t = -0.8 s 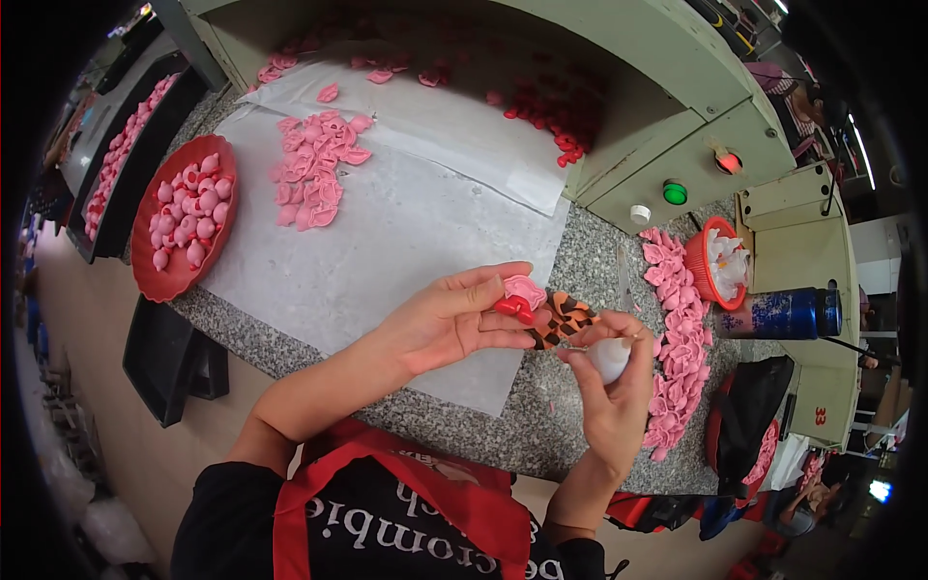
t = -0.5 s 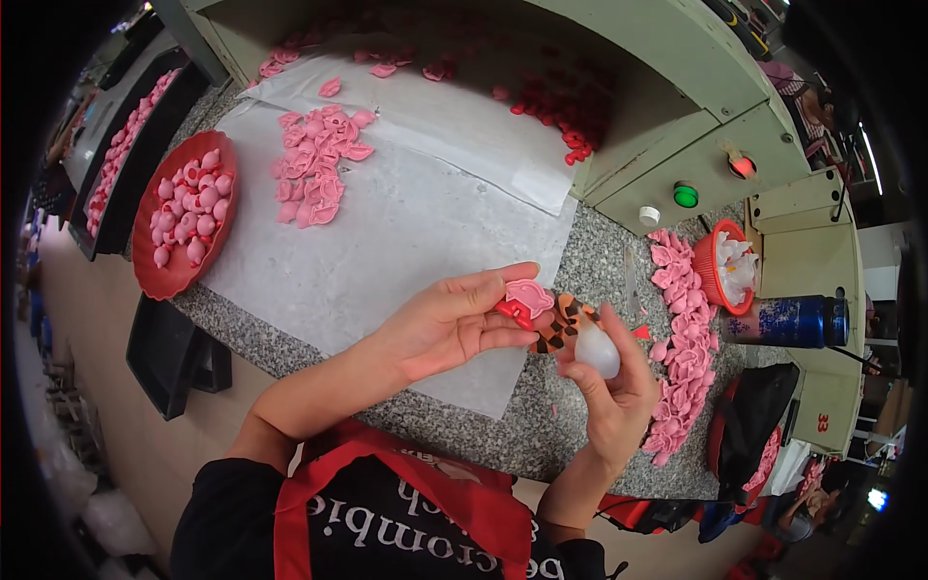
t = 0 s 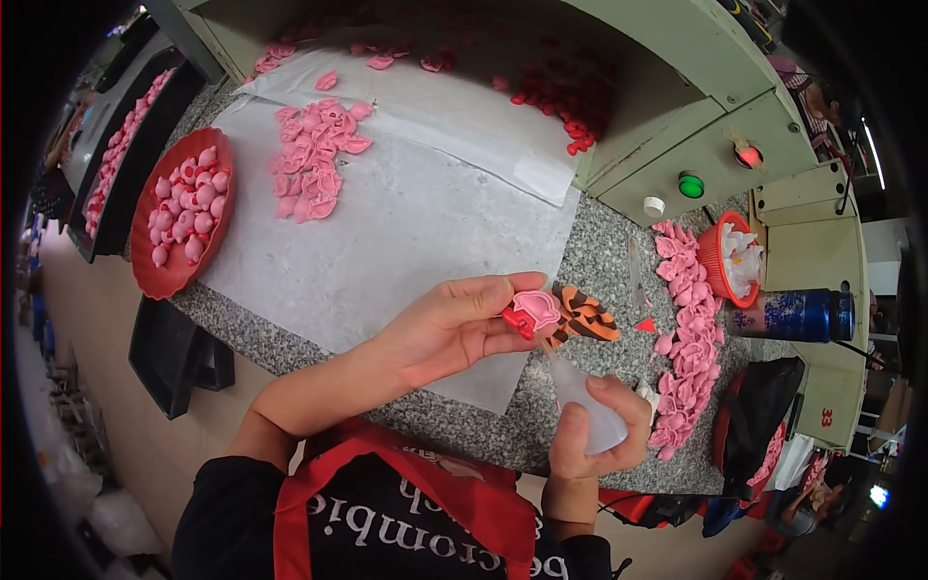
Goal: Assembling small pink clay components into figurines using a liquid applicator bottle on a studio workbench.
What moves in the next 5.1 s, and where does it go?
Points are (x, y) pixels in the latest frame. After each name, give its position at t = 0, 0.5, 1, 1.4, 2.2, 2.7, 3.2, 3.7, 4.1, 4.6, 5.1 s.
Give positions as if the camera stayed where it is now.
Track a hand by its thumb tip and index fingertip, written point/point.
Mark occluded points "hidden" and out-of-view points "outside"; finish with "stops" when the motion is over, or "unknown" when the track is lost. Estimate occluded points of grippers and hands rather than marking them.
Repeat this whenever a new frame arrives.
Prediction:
pink figurine with red feet: (531, 312) (532, 316) (533, 320) (535, 321) (526, 315) (509, 291) (470, 255) stops
translucent white glue bottle: (586, 406) (585, 406) (586, 408) (587, 407) (603, 388) (591, 320) (534, 370) (472, 419) (439, 474) (465, 495) (476, 497)
orange and brown striped cloth: (581, 316) (581, 316) (581, 316) (581, 316) (581, 316) (581, 316) (581, 316) (536, 388) (562, 346) (529, 332) (529, 332)
thin metal blade: (637, 275) (637, 275) (637, 275) (637, 275) (637, 275) (637, 275) (637, 275) (637, 275) (632, 283) (625, 294) (490, 450)
right hand: (570, 401)/(602, 380) (561, 393)/(594, 375) (562, 394)/(594, 375) (561, 393)/(593, 375) (586, 384)/(618, 350) (581, 329)/(584, 303) (495, 359)/(515, 330) (553, 384)/(546, 369) (587, 345)/(592, 329) (625, 323)/(631, 318) (524, 468)/(515, 457)

